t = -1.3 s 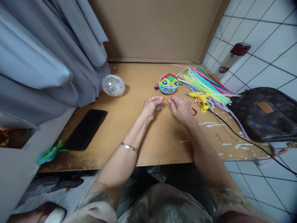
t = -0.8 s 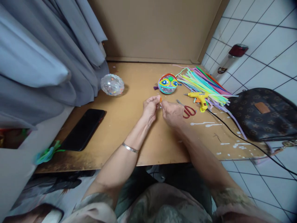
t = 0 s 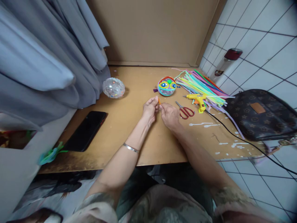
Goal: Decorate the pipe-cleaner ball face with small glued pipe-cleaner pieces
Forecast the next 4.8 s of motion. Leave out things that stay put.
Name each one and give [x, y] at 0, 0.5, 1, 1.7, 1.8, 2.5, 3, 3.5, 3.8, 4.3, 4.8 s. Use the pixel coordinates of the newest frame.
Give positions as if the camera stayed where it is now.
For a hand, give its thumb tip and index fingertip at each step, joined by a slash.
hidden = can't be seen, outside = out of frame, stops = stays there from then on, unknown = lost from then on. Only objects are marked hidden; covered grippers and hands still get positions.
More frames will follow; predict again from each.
orange pipe cleaner: [159, 102] [163, 102] [164, 105] [169, 102] [165, 101] [162, 101] [164, 105] [167, 101] [168, 102] [163, 101] [161, 105]
left hand: [162, 93]/[157, 100] [162, 95]/[158, 102] [163, 99]/[161, 104] [167, 101]/[162, 104] [165, 101]/[162, 103] [163, 99]/[159, 102] [162, 100]/[160, 102] [165, 96]/[162, 101] [166, 100]/[162, 103] [163, 99]/[160, 102] [161, 99]/[158, 103]
right hand: [161, 106]/[159, 109] [161, 104]/[160, 98] [162, 105]/[161, 104] [163, 103]/[162, 102] [165, 102]/[163, 102] [162, 104]/[163, 107] [162, 106]/[162, 104] [163, 103]/[163, 101] [164, 103]/[162, 101] [164, 104]/[163, 108] [158, 108]/[161, 105]

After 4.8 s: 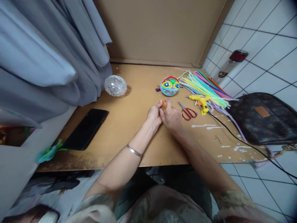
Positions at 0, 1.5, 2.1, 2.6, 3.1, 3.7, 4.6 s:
orange pipe cleaner: [164, 105] [170, 104] [169, 103] [170, 103] [169, 102] [175, 87] [169, 96]
right hand: [161, 108]/[163, 104] [166, 103]/[165, 104] [166, 103]/[165, 103] [166, 103]/[166, 102] [166, 103]/[166, 102] [173, 87]/[174, 89] [164, 95]/[164, 95]

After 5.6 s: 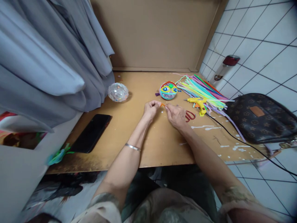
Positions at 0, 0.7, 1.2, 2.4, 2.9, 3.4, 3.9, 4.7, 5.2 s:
orange pipe cleaner: [162, 105] [161, 105] [159, 105] [163, 106] [165, 106] [166, 107] [167, 106] [164, 102] [156, 97]
red-handled scissors: [188, 115] [188, 115] [188, 115] [188, 115] [188, 115] [188, 115] [188, 115] [188, 115] [179, 112]
left hand: [162, 103]/[160, 107] [161, 102]/[159, 105] [158, 100]/[156, 104] [160, 102]/[160, 106] [164, 103]/[163, 106] [164, 103]/[161, 106] [165, 101]/[163, 106] [158, 102]/[157, 102] [156, 99]/[154, 102]
right hand: [166, 107]/[165, 111] [164, 109]/[161, 110] [162, 111]/[160, 113] [163, 111]/[163, 103] [167, 107]/[164, 106] [164, 109]/[162, 106] [164, 107]/[164, 105] [173, 104]/[171, 105] [180, 114]/[179, 111]

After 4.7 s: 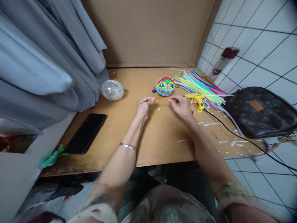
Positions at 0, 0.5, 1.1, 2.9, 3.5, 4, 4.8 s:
orange pipe cleaner: [161, 98] [153, 94] [153, 95] [157, 102] [162, 101] stops
red-handled scissors: [192, 112] [177, 109] [167, 106] stops
yellow hot glue gun: [197, 99] [197, 99] [197, 99] [197, 99] [198, 99] [195, 97] [186, 90]
left hand: [155, 99]/[153, 99] [152, 96]/[150, 99] [153, 98]/[152, 100] [159, 100]/[155, 102] [162, 101]/[157, 103] stops
right hand: [170, 101]/[169, 101] [178, 111]/[177, 108] [163, 108]/[162, 104] [165, 110]/[166, 106] [186, 98]/[187, 94] [192, 102]/[202, 99] [182, 96]/[188, 92]

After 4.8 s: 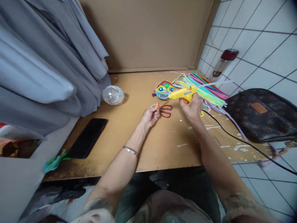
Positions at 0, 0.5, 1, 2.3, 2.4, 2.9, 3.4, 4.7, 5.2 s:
yellow hot glue gun: [184, 94] [178, 97] [178, 97] [189, 94] [189, 97] [189, 106] stops
left hand: [161, 103]/[157, 107] [161, 103]/[156, 106] [161, 103]/[156, 107] [160, 103]/[156, 107] [160, 103]/[157, 106] [159, 104]/[158, 107] [162, 105]/[161, 108] [166, 104]/[161, 110] [167, 105]/[163, 109]
right hand: [181, 99]/[187, 95] [178, 102]/[181, 97] [179, 103]/[181, 98] [185, 100]/[191, 98] [184, 102]/[192, 99] [172, 102]/[170, 101] [164, 106]/[164, 108] [165, 107]/[165, 111] [171, 102]/[171, 106]

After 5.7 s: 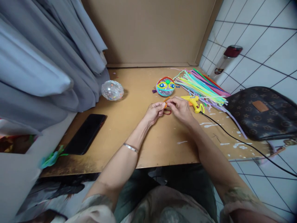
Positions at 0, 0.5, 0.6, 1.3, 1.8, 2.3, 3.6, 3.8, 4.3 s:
orange pipe cleaner: [166, 104] [166, 104] [166, 104] [165, 103] [165, 103] [165, 104] [158, 101] stops
left hand: [170, 103]/[165, 107] [170, 103]/[166, 108] [170, 103]/[166, 108] [168, 103]/[164, 107] [167, 104]/[164, 106] [167, 102]/[162, 105] [158, 97]/[154, 100] stops

